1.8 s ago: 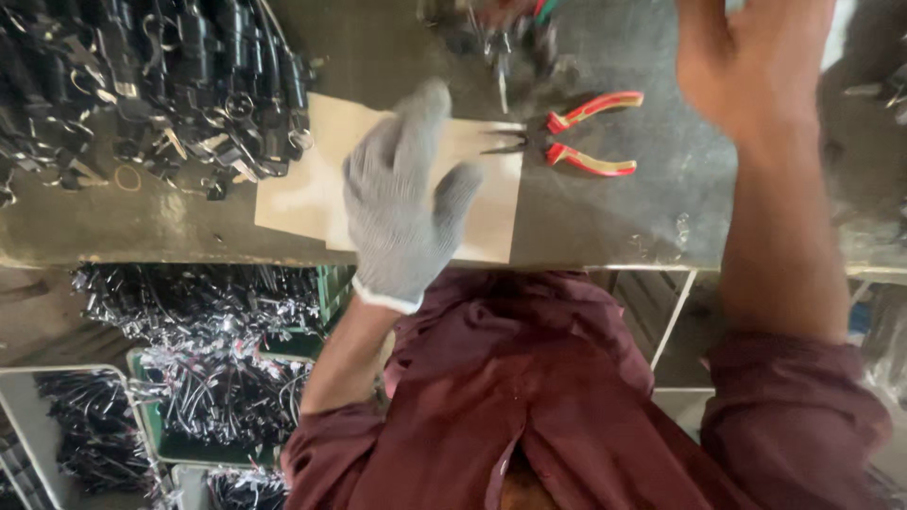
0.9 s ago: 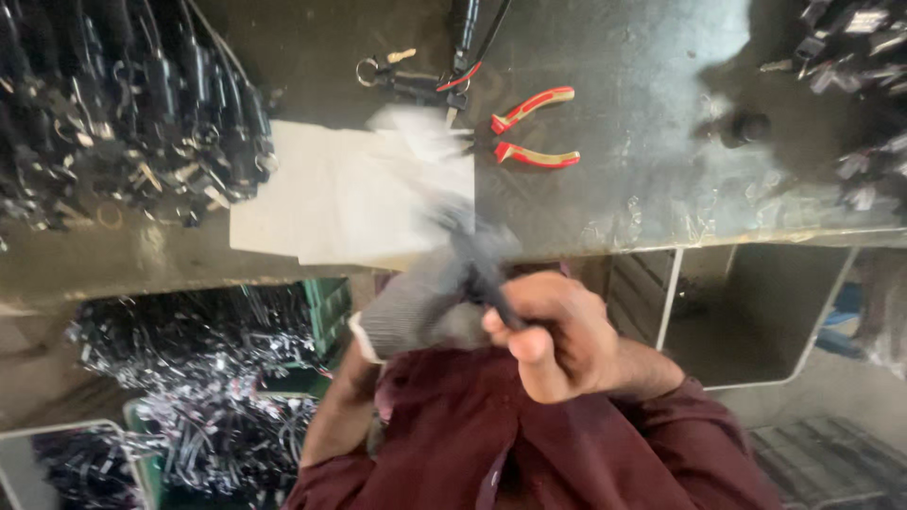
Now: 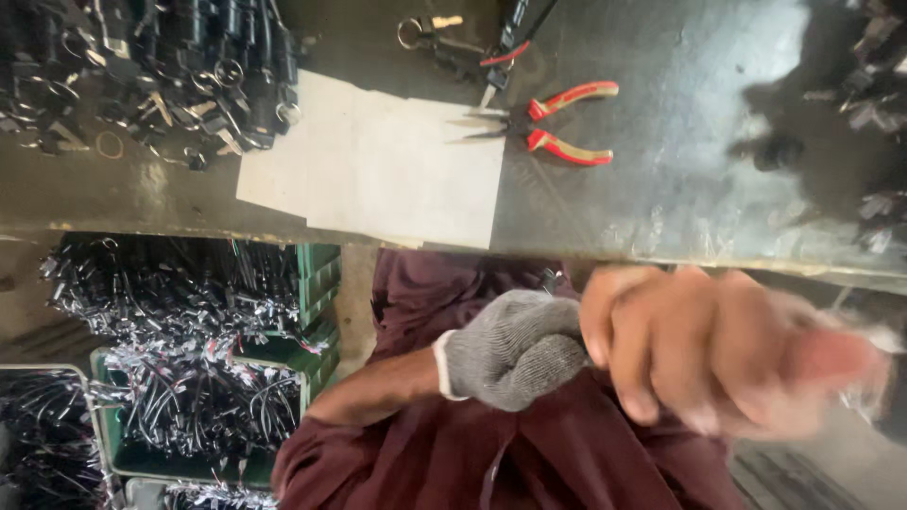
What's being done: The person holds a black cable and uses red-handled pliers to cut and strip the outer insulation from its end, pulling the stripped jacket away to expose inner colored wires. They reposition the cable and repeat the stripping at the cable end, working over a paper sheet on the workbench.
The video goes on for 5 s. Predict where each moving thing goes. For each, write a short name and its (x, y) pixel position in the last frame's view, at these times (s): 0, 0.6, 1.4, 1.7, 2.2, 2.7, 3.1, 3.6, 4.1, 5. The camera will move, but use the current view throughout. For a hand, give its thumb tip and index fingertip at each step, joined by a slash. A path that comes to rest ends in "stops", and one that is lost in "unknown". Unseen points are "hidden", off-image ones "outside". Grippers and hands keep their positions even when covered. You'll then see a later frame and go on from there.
red-handled needle-nose pliers: (539, 125) (539, 125) (539, 125) (539, 125) (539, 125) (539, 125) (539, 125) (559, 143) (528, 218) (529, 232)
black cable with key switch: (587, 344) (455, 208) (419, 213) (430, 193) (434, 209) (405, 280) (472, 147) (500, 160) (525, 207) (523, 196)
left hand: (569, 353)/(586, 341) (470, 215)/(467, 188) (493, 242)/(485, 197) (492, 235)/(481, 191) (506, 252)/(516, 194) (494, 287)/(501, 257) (476, 204)/(486, 170) (479, 208)/(492, 191) (467, 229)/(477, 182) (483, 254)/(462, 199)
right hand: (886, 351)/(778, 399) (518, 232)/(495, 212) (501, 237)/(507, 200) (502, 239)/(503, 201) (510, 242)/(489, 231) (494, 281)/(451, 241) (500, 212)/(507, 179) (527, 178)/(560, 138) (507, 208)/(517, 190) (514, 236)/(537, 222)

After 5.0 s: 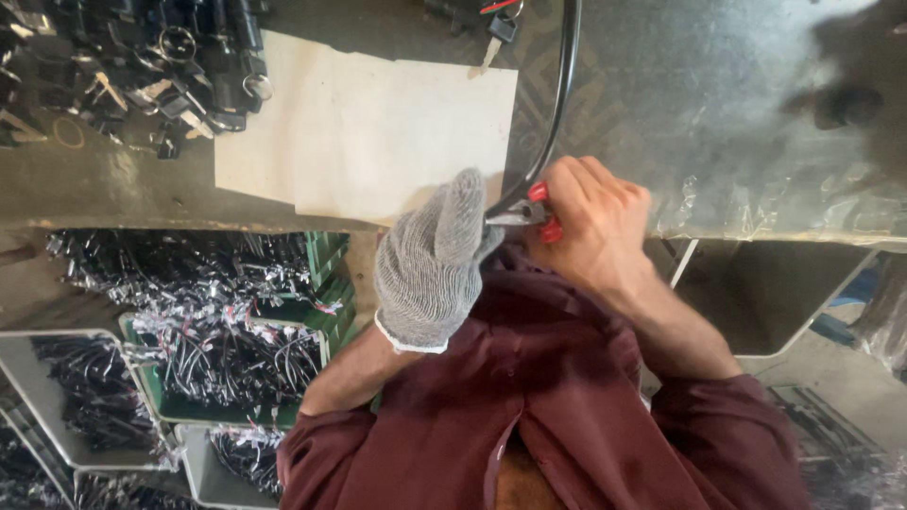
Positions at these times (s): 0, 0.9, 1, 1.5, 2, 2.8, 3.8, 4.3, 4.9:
red-handled needle-nose pliers: (543, 213) (519, 208) (520, 188) (578, 124) (647, 93) stops
black cable with key switch: (536, 170) (524, 161) (451, 194) hidden hidden hidden hidden hidden hidden
black cable with key switch: (456, 11) (456, 11) (456, 11) outside (478, 221) (527, 261) (413, 195) (408, 217) (416, 177)
left hand: (492, 234)/(465, 180) (476, 242)/(454, 173) (438, 211)/(414, 151) (506, 16)/outside (475, 189)/(481, 167) (573, 322)/(585, 304) (492, 208)/(473, 173) (506, 230)/(463, 122) (503, 210)/(486, 166)
right hand: (525, 212)/(551, 197) (500, 210)/(513, 181) (499, 188)/(529, 156) (520, 145)/(601, 77) (537, 227)/(481, 237) (774, 311)/(606, 317) (510, 211)/(507, 158) (511, 217)/(504, 178) (503, 210)/(504, 169)

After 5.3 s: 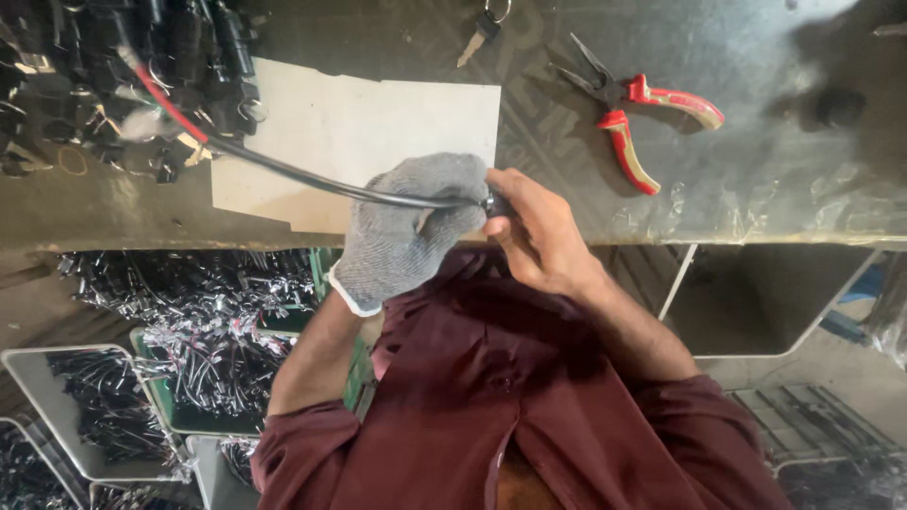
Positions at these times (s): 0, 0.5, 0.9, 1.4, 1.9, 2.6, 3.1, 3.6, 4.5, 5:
red-handled needle-nose pliers: (625, 105) (625, 105) (625, 105) (625, 105) (654, 130) (537, 188) (528, 205) (528, 217) (535, 236) (559, 116)
black cable with key switch: (390, 198) (413, 162) (394, 186) (454, 133) (521, 148) (524, 181) (522, 199) (510, 186) (536, 230) (150, 99)
left hand: (479, 215)/(473, 184) (486, 218)/(466, 171) (484, 263)/(499, 220) (470, 213)/(476, 157) (480, 201)/(498, 172) (459, 238)/(473, 165) (478, 269)/(484, 167) (489, 246)/(448, 194) (498, 316)/(498, 215) (208, 130)/(63, 49)
right hand: (487, 219)/(485, 175) (496, 210)/(476, 209) (488, 244)/(463, 243) (485, 214)/(511, 160) (621, 141)/(635, 95) (512, 170)/(515, 149) (498, 202)/(526, 185) (505, 216)/(534, 201) (493, 229)/(511, 202) (520, 129)/(548, 41)

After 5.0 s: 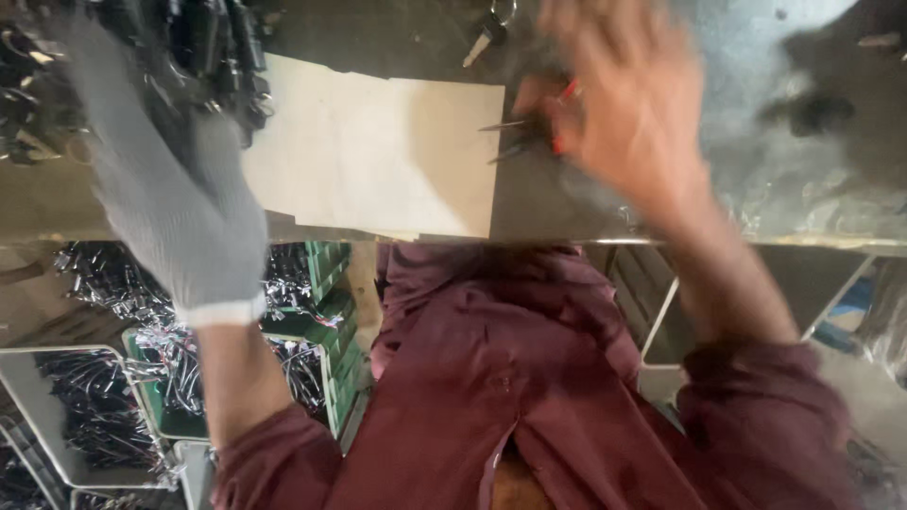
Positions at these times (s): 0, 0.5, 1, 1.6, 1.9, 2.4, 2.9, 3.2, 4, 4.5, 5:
black cable with key switch: hidden hidden (550, 211) (398, 206) (631, 329) (442, 148) (381, 226) (367, 191) (416, 152) (481, 118) (443, 119)
left hand: (230, 123)/(98, 42) (450, 163)/(411, 85) (531, 248)/(527, 214) (455, 226)/(488, 197) (583, 334)/(595, 321) (441, 203)/(480, 177) (489, 227)/(464, 189) (495, 229)/(481, 189) (507, 249)/(524, 190) (504, 210)/(512, 187) (434, 172)/(450, 146)

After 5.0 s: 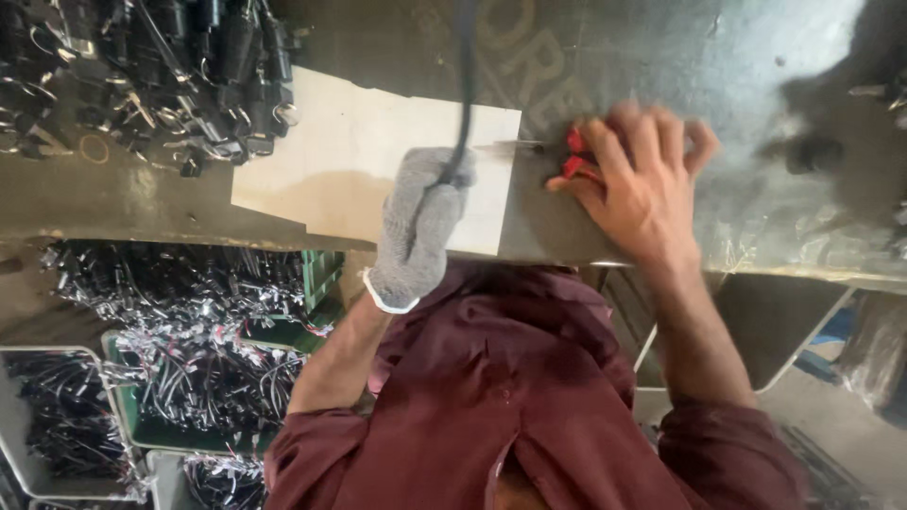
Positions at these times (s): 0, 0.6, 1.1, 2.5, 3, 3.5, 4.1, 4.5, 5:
red-handled needle-nose pliers: (575, 152) (548, 215) (542, 216) (530, 184) (565, 128) stops
black cable with key switch: (461, 142) (561, 206) (532, 188) (458, 205) hidden hidden hidden hidden hidden
black cable with key switch: hidden hidden hidden hidden hidden (701, 4) (592, 199) (457, 310) (617, 311)
black cable with key switch: hidden hidden hidden hidden hidden (646, 37) (692, 52) stops
left hand: (448, 191)/(464, 167) (489, 241)/(496, 187) (521, 266)/(482, 173) (452, 228)/(440, 142) (452, 164)/(399, 75) (485, 151)/(443, 64) (493, 236)/(518, 231) (408, 232)/(435, 188) (579, 331)/(598, 291)
right hand: (551, 186)/(591, 121) (515, 205)/(542, 186) (518, 229)/(535, 191) (501, 204)/(528, 166) unknown

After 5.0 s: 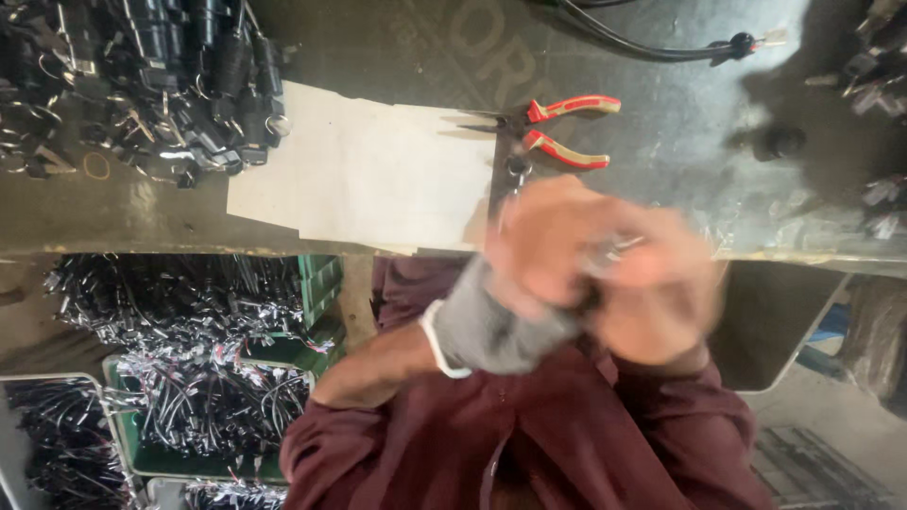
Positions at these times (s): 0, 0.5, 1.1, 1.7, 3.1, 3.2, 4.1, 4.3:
red-handled needle-nose pliers: (536, 126) (536, 126) (536, 126) (536, 126) (530, 133) (537, 144) (521, 209) (524, 219)
black cable with key switch: (584, 290) (471, 209) (378, 243) (443, 167) (456, 155) (475, 166) (517, 190) (513, 191)
left hand: (551, 313)/(568, 275) (468, 194)/(509, 205) (470, 244)/(455, 211) (479, 237)/(469, 185) (443, 218)/(460, 188) (451, 222)/(471, 197) (497, 267)/(465, 178) (495, 252)/(451, 179)
right hand: (612, 247)/(605, 227) (727, 78)/outside (498, 226)/(483, 192) (503, 228)/(486, 200) (516, 181)/(557, 117) (525, 166)/(561, 127) (500, 208)/(513, 186) (505, 228)/(525, 199)

